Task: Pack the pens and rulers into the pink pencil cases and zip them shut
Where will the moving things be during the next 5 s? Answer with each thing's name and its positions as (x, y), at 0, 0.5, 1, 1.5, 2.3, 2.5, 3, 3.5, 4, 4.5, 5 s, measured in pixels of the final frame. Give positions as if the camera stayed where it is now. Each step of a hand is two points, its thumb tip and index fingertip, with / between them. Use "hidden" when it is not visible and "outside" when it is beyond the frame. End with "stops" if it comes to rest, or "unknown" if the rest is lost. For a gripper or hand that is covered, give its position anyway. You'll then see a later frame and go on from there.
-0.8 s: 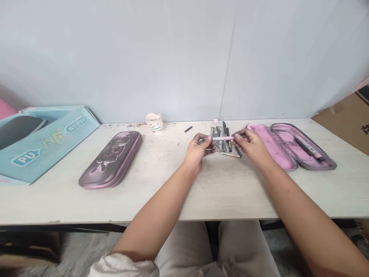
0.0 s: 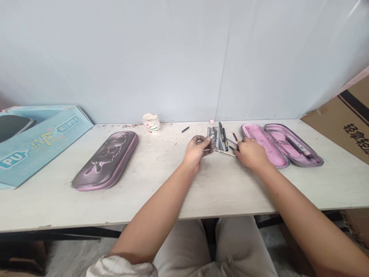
pink and white pen: (234, 144) (234, 144) (234, 144) (234, 145) (235, 141) (236, 133) (232, 132) (226, 141) (223, 141) stops
slim black pen: (234, 151) (225, 133) (223, 136) (221, 141) (203, 132) (205, 132) (215, 138) (216, 143) hidden hidden hidden
left hand: (212, 137)/(205, 141) (212, 139)/(211, 138) (215, 141)/(215, 139) (219, 150)/(223, 145) (206, 140)/(207, 135) (207, 141)/(208, 136) (209, 145)/(212, 140) (211, 147)/(214, 139) stops
right hand: (236, 150)/(239, 150) (227, 137)/(222, 134) (231, 138)/(225, 137) (226, 142)/(227, 133) (237, 144)/(241, 142) (237, 136)/(239, 134) (242, 132)/(238, 131) (234, 136)/(234, 143) (231, 140)/(230, 140) (230, 140)/(229, 142) (231, 139)/(231, 144)

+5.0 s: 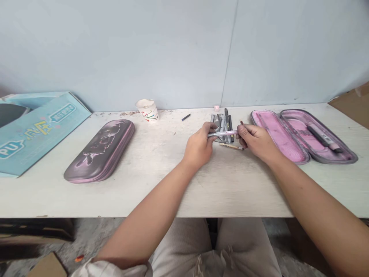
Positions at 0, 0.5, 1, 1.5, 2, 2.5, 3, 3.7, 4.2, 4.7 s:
pink and white pen: (226, 133) (227, 134) (226, 134) (223, 125) (244, 122) (245, 127) (237, 130) (270, 109) (292, 126) (308, 137)
slim black pen: hidden hidden hidden (213, 119) (219, 136) (226, 146) (230, 137) (263, 129) hidden hidden
left hand: (213, 138)/(215, 128) (214, 139)/(216, 129) (213, 136)/(213, 132) (221, 130)/(223, 126) (222, 140)/(217, 143) (230, 149)/(226, 149) (234, 142)/(231, 153) (268, 116)/(274, 123) (313, 143)/(305, 133) (234, 118)/(234, 117)
right hand: (236, 129)/(236, 136) (234, 132)/(233, 132) (234, 130)/(239, 144) (236, 127)/(235, 137) (240, 125)/(249, 119) (247, 119)/(259, 116) (240, 124)/(235, 122) (274, 110)/(253, 117) (317, 124)/(317, 124) (259, 126)/(260, 123)

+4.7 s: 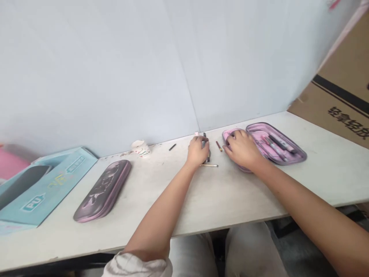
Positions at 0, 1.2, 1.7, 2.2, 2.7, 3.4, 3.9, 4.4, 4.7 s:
short black pen cap: (172, 147) (243, 131) hidden hidden hidden hidden hidden hidden hidden
white patterned pencil: (210, 165) (210, 165) (210, 165) (210, 165) (198, 169) (208, 157) (220, 145) (219, 141) (212, 141)
left hand: (207, 143)/(208, 142) (246, 137)/(253, 138) (280, 156)/(277, 150) (201, 163)/(203, 155) (191, 170)/(192, 167) (187, 165)/(188, 169) (194, 135)/(193, 133) (200, 132)/(196, 133) (196, 137)/(199, 142)
right hand: (225, 146)/(229, 143) (248, 135)/(248, 135) (282, 144)/(284, 142) (225, 156)/(226, 153) (204, 171)/(205, 167) (213, 157)/(213, 159) (225, 147)/(223, 148) (224, 143)/(224, 145) (218, 145)/(218, 144)

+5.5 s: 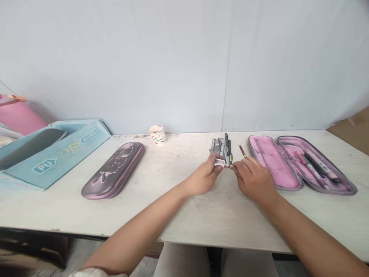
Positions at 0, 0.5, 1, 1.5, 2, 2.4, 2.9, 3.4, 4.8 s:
white patterned pencil: (230, 166) (224, 168) (220, 167) (218, 165) (212, 159) (212, 160) (218, 164) (218, 166) (226, 159)
small pink pencil sharpener: (220, 162) (215, 164) (214, 162) (213, 161) (206, 156) (206, 157) (210, 158) (212, 162) (201, 155)
left hand: (221, 167)/(224, 164) (217, 168)/(219, 166) (214, 166)/(214, 165) (214, 167)/(213, 165) (207, 158)/(206, 160) (208, 157)/(206, 160) (211, 160)/(212, 160) (214, 165)/(215, 164) (203, 152)/(204, 153)
right hand: (234, 170)/(234, 171) (225, 165)/(229, 178) (215, 161)/(220, 173) (212, 165)/(222, 177) (212, 162)/(217, 171) (214, 164)/(216, 168) (217, 165)/(216, 167) (217, 165)/(221, 177) (223, 161)/(221, 162)

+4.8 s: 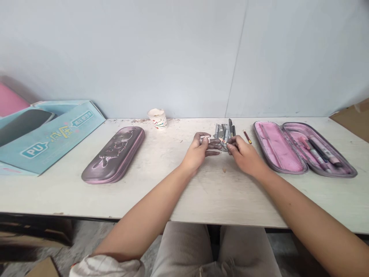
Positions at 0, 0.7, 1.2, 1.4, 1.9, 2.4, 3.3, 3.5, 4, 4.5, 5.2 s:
white patterned pencil: (232, 144) (227, 141) (301, 139) (315, 141) hidden hidden hidden hidden hidden hidden hidden
small pink pencil sharpener: (205, 139) (207, 139) (273, 142) (303, 149) (234, 136) (131, 135) (143, 125) (146, 123) (152, 122) (229, 119) (309, 113)
left hand: (209, 136)/(210, 137) (211, 137)/(211, 138) (278, 144)/(276, 143) (308, 152)/(304, 151) (238, 138)/(237, 138) (138, 136)/(139, 136) (142, 130)/(148, 122) (146, 129)/(150, 126) (156, 126)/(160, 122) (229, 124)/(233, 122) (302, 121)/(300, 110)
right hand: (229, 145)/(227, 146) (229, 148)/(219, 138) (307, 141)/(304, 142) (322, 146)/(322, 148) (265, 133)/(263, 134) (166, 126)/(165, 121) (163, 134)/(165, 134) (163, 132)/(165, 132) (174, 117)/(172, 117) (234, 121)/(232, 121) (309, 118)/(305, 113)

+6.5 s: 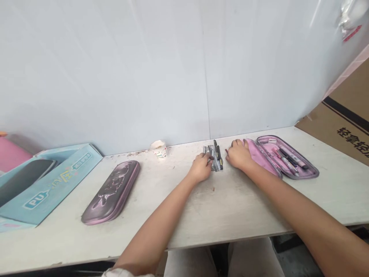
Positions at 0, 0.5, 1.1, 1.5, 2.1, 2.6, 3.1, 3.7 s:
short red pencil: (227, 152) (233, 150) (270, 155) (300, 159) stops
black pen with gold trim: (220, 158) (220, 158) (220, 158) (220, 158) (230, 157) (310, 161) (359, 156) (318, 144)
left hand: (211, 162)/(214, 159) (234, 151)/(239, 151) (280, 162)/(280, 161) (216, 157)/(220, 155) (224, 159)/(228, 149) (296, 169)/(291, 159) (335, 152)/(328, 159) (314, 137)/(304, 146)
right hand: (227, 154)/(230, 152) (237, 157)/(238, 153) (293, 154)/(297, 154) (232, 156)/(234, 155) (244, 157)/(246, 160) (338, 161)/(344, 170) outside (348, 159)/(340, 153)

